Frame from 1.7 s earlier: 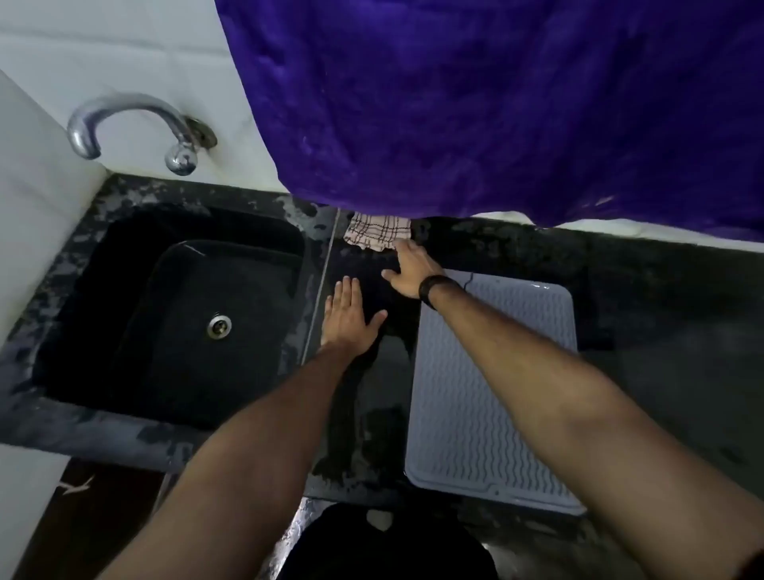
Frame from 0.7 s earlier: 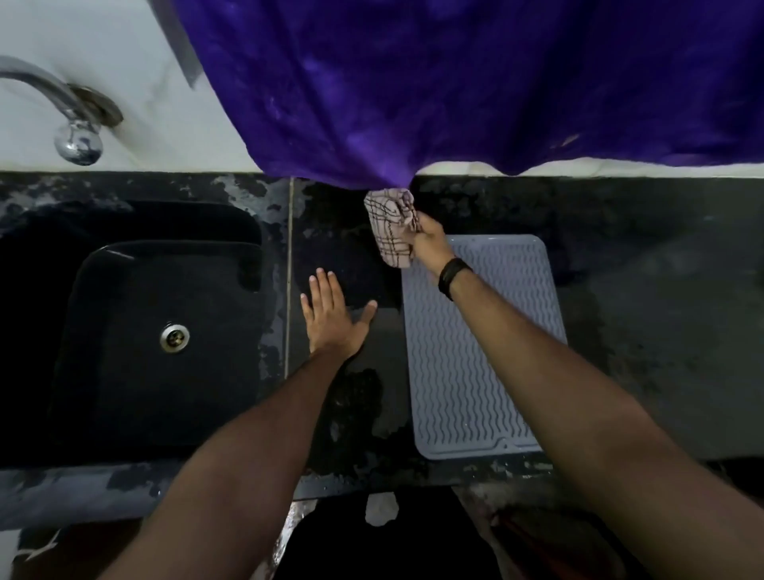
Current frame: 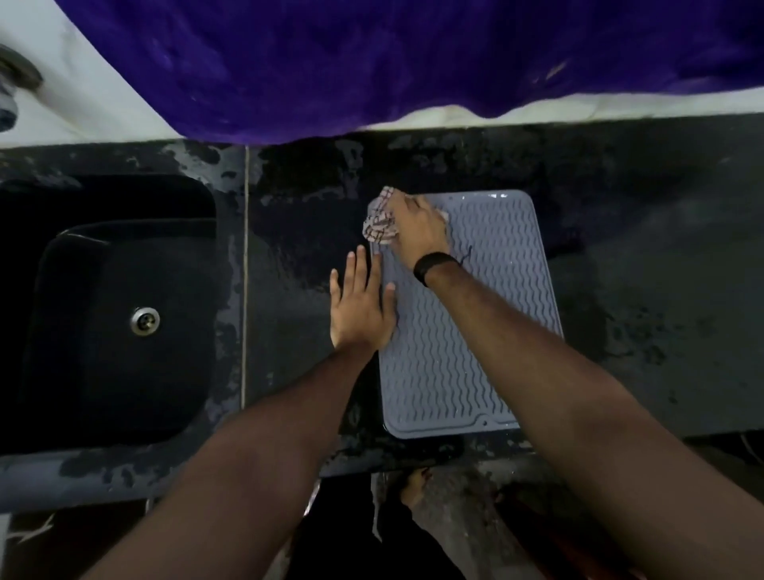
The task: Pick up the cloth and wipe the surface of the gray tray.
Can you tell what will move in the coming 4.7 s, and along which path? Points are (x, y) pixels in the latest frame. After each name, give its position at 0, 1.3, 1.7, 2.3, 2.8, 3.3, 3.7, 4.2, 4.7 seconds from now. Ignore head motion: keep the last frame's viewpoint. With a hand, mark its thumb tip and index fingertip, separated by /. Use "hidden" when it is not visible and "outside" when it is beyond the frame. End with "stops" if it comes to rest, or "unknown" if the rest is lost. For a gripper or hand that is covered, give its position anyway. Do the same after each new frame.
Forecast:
pink checked cloth: (387, 216) (371, 221) (444, 210) (445, 211) (364, 223) (419, 209) (405, 221) (402, 211) (468, 209)
right hand: (401, 236)/(394, 196) (385, 230)/(377, 203) (454, 221)/(460, 196) (456, 217)/(461, 198) (382, 226)/(377, 207) (426, 218)/(437, 200) (419, 224)/(417, 203) (412, 217)/(416, 200) (475, 220)/(481, 203)

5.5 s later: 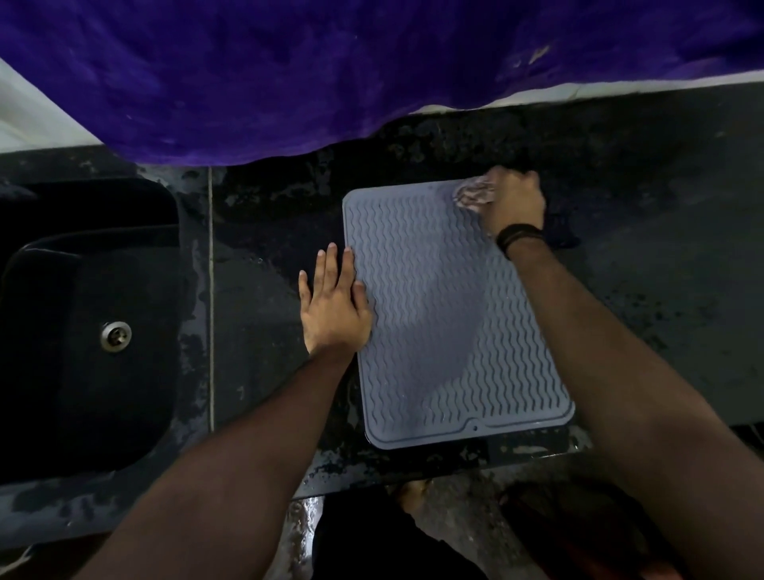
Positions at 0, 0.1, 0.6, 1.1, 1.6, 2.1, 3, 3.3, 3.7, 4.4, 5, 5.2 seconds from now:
pink checked cloth: (477, 193) (492, 190) (409, 199) (427, 187) (481, 187) (340, 215) (377, 202) (503, 181) (352, 214) (362, 191) (501, 181) (400, 185)
right hand: (488, 205)/(494, 189) (496, 206)/(511, 189) (427, 207)/(424, 188) (443, 196)/(447, 181) (492, 198)/(498, 184) (357, 224)/(354, 203) (385, 212)/(389, 193) (501, 195)/(516, 183) (364, 225)/(360, 200) (376, 204)/(378, 182) (506, 196)/(520, 183) (414, 197)/(417, 181)

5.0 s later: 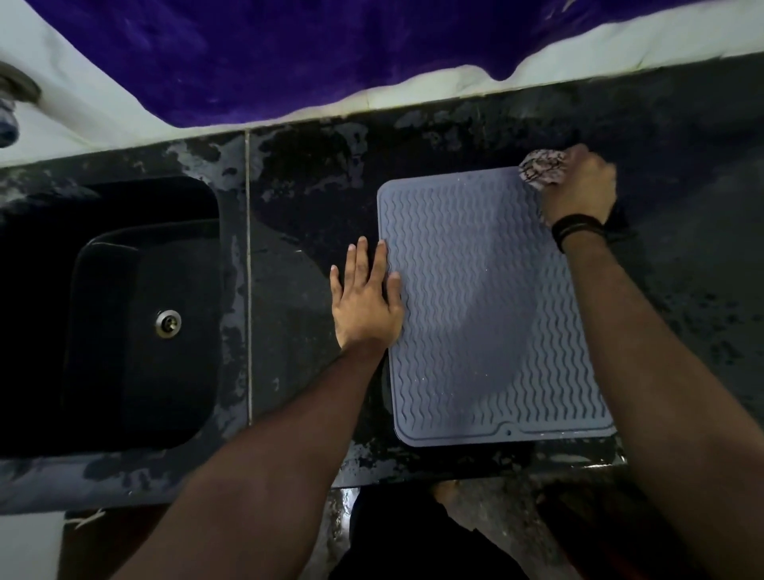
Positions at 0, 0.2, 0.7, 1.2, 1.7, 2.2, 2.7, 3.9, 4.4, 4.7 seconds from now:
pink checked cloth: (546, 169) (434, 176) (512, 178) (370, 215) (548, 175) (411, 201) (500, 164) (403, 213) (512, 171) (382, 207)
right hand: (552, 185)/(568, 170) (449, 188)/(452, 171) (520, 190)/(531, 176) (394, 217)/(384, 197) (555, 195)/(572, 173) (425, 210)/(424, 189) (507, 178)/(517, 165) (414, 218)/(413, 195) (521, 180)/(528, 169) (399, 218)/(393, 199)

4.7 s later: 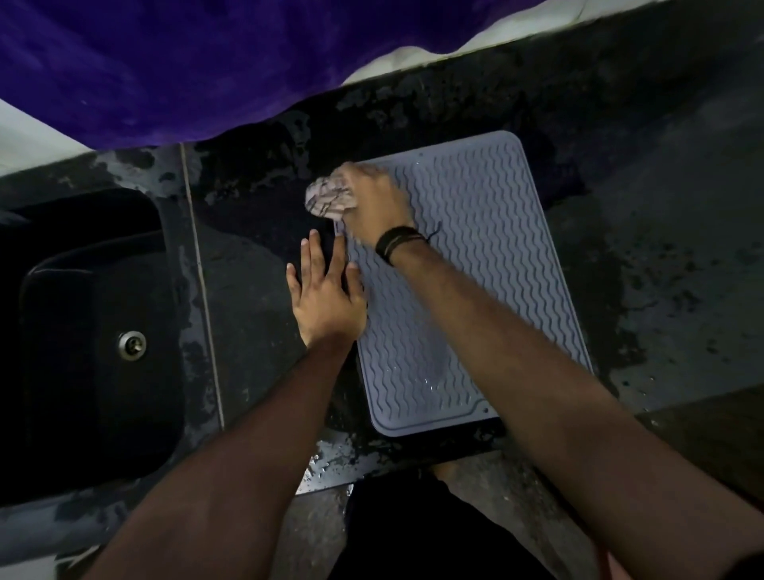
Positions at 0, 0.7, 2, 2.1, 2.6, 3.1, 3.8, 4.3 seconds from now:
pink checked cloth: (332, 196) (333, 192) (520, 126) (507, 123) (412, 162) (366, 171) (428, 145) (377, 264)
right hand: (351, 206)/(342, 186) (350, 201)/(345, 179) (515, 143)/(532, 126) (507, 138)/(520, 121) (416, 167)/(426, 153) (380, 179)/(381, 162) (442, 153)/(448, 136) (389, 267)/(382, 240)

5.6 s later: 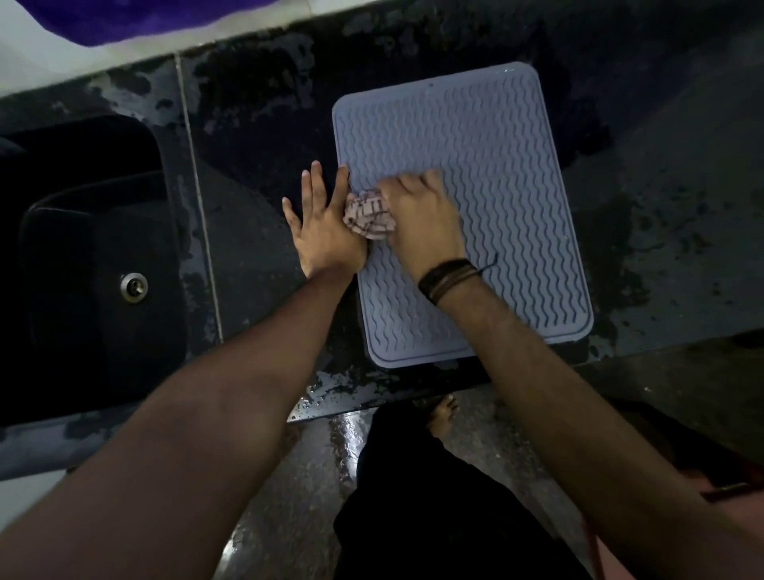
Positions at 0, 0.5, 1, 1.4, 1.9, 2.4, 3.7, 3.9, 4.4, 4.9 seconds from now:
pink checked cloth: (371, 214) (392, 341) (376, 330) (383, 304) (398, 352) (344, 187) (394, 376) (401, 298) (432, 359) (406, 247)
left hand: (356, 206)/(337, 166) (349, 196)/(336, 166) (352, 197)/(337, 164) (347, 195)/(331, 164) (338, 195)/(331, 165) (335, 202)/(329, 167) (357, 201)/(337, 167) (370, 207)/(339, 167) stops
right hand: (396, 224)/(389, 193) (416, 348)/(401, 320) (400, 338)/(389, 309) (399, 327)/(399, 285) (416, 364)/(402, 331) (377, 180)/(363, 163) (418, 392)/(402, 353) (416, 320)/(417, 277) (457, 369)/(441, 334) (434, 259)/(427, 223)

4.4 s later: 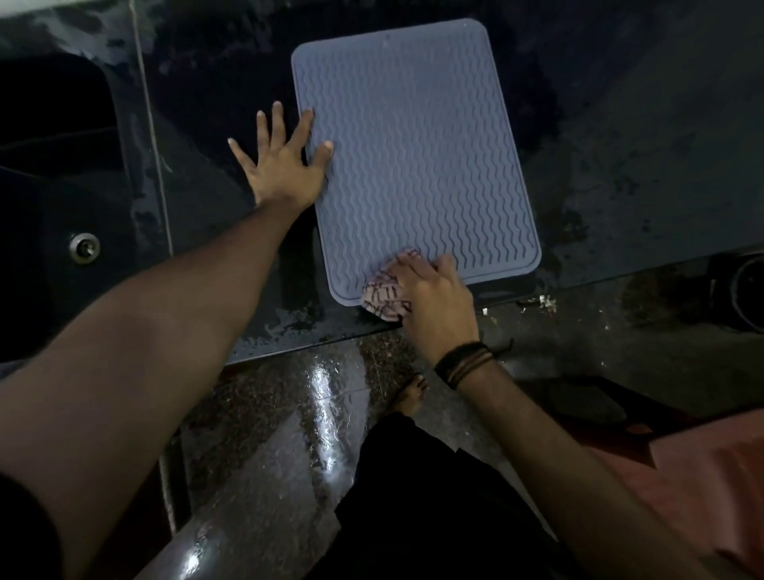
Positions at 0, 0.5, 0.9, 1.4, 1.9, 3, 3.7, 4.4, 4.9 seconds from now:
pink checked cloth: (389, 291) (364, 186) (403, 287) (388, 200) (422, 240) (417, 190) (460, 257) (484, 280) (483, 226)
left hand: (328, 145)/(304, 113) (330, 142)/(301, 110) (330, 140)/(300, 110) (338, 142)/(300, 109) (345, 144)/(301, 109) (342, 148)/(318, 117) (340, 144)/(312, 116) (349, 143)/(310, 117) (350, 141)/(311, 116)
right hand: (413, 300)/(397, 266) (391, 198)/(384, 163) (428, 302)/(416, 266) (409, 218)/(407, 178) (430, 254)/(438, 219) (433, 205)/(434, 172) (475, 265)/(477, 237) (506, 291)/(498, 264) (506, 241)/(499, 208)

